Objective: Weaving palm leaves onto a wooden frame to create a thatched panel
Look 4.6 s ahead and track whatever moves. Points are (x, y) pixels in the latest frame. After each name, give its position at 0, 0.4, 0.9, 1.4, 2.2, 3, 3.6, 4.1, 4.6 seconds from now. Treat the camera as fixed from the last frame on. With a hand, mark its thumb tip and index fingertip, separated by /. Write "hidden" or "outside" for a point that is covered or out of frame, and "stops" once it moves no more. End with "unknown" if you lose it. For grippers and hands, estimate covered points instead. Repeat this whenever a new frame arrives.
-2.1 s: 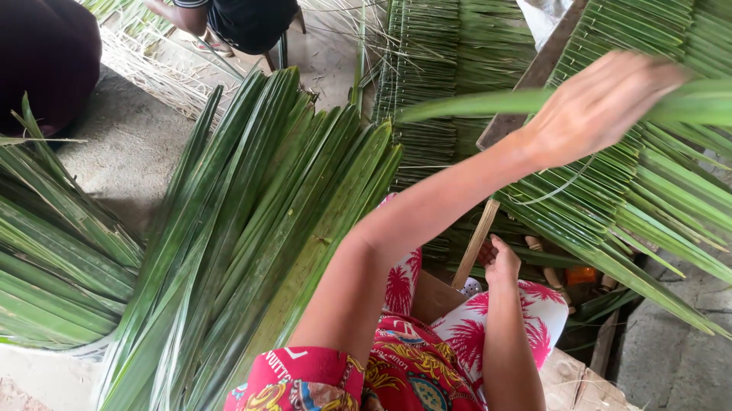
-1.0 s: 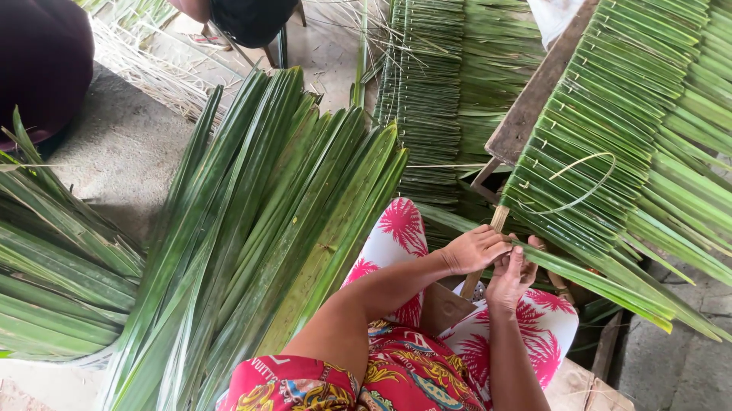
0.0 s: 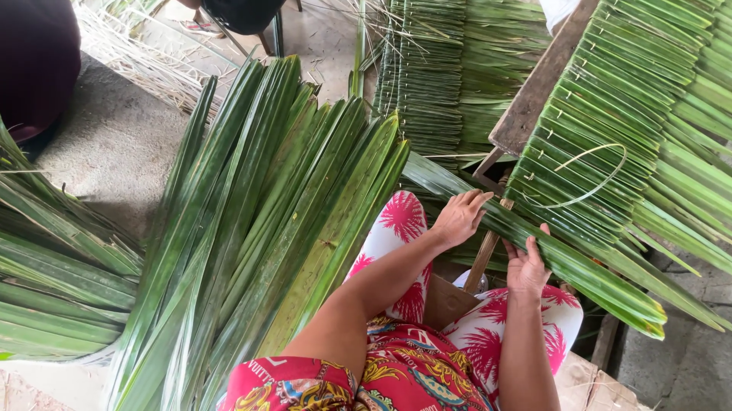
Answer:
left hand: (485, 213)/(492, 193) (485, 216)/(497, 193) (490, 225)/(494, 210) (488, 223)/(491, 209) (486, 221)/(489, 208) (481, 195)/(492, 192) (491, 232)/(493, 231) (498, 226)/(497, 226) (498, 219)/(512, 215)
right hand: (530, 235)/(546, 224) (528, 231)/(544, 228) (518, 225)/(528, 227) (516, 226)/(523, 230) (514, 228)/(522, 231) (519, 235)/(524, 239) (538, 240)/(543, 240) (542, 255)/(539, 239) (505, 256)/(507, 256)

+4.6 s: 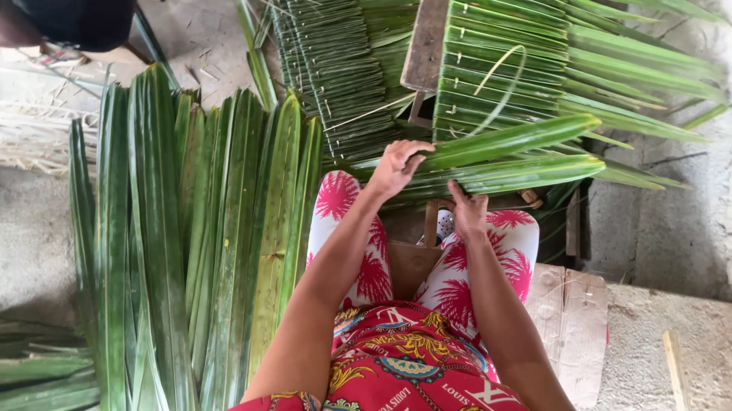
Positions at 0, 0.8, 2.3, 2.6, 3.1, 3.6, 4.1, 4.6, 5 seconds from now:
long green palm leaves: (463, 169) (465, 172) (438, 159) (439, 156) (435, 154) (434, 152) (442, 154) (457, 162) (481, 170)
left hand: (426, 157)/(436, 147) (426, 167)/(440, 154) (421, 154)/(426, 148) (422, 151)/(425, 144) (417, 151)/(419, 141) (417, 147)/(414, 138) (451, 146)/(419, 153) (440, 150)/(424, 163) (440, 149)/(429, 154)
right hand: (453, 186)/(457, 185) (441, 183)/(447, 177) (458, 155)/(459, 172) (460, 147)/(462, 164) (458, 143)/(459, 165) (458, 146)/(456, 163) (448, 151)/(449, 167) (444, 154)/(445, 168) (454, 151)/(455, 177)

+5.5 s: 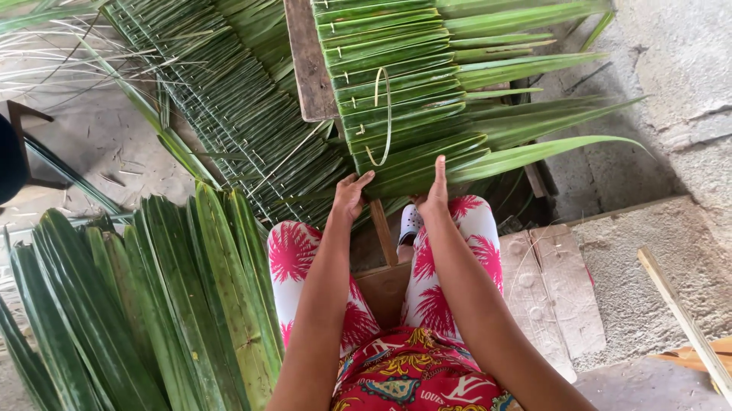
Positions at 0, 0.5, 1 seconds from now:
right hand: (443, 144)/(430, 165) (453, 140)/(443, 156) (446, 152)/(452, 171)

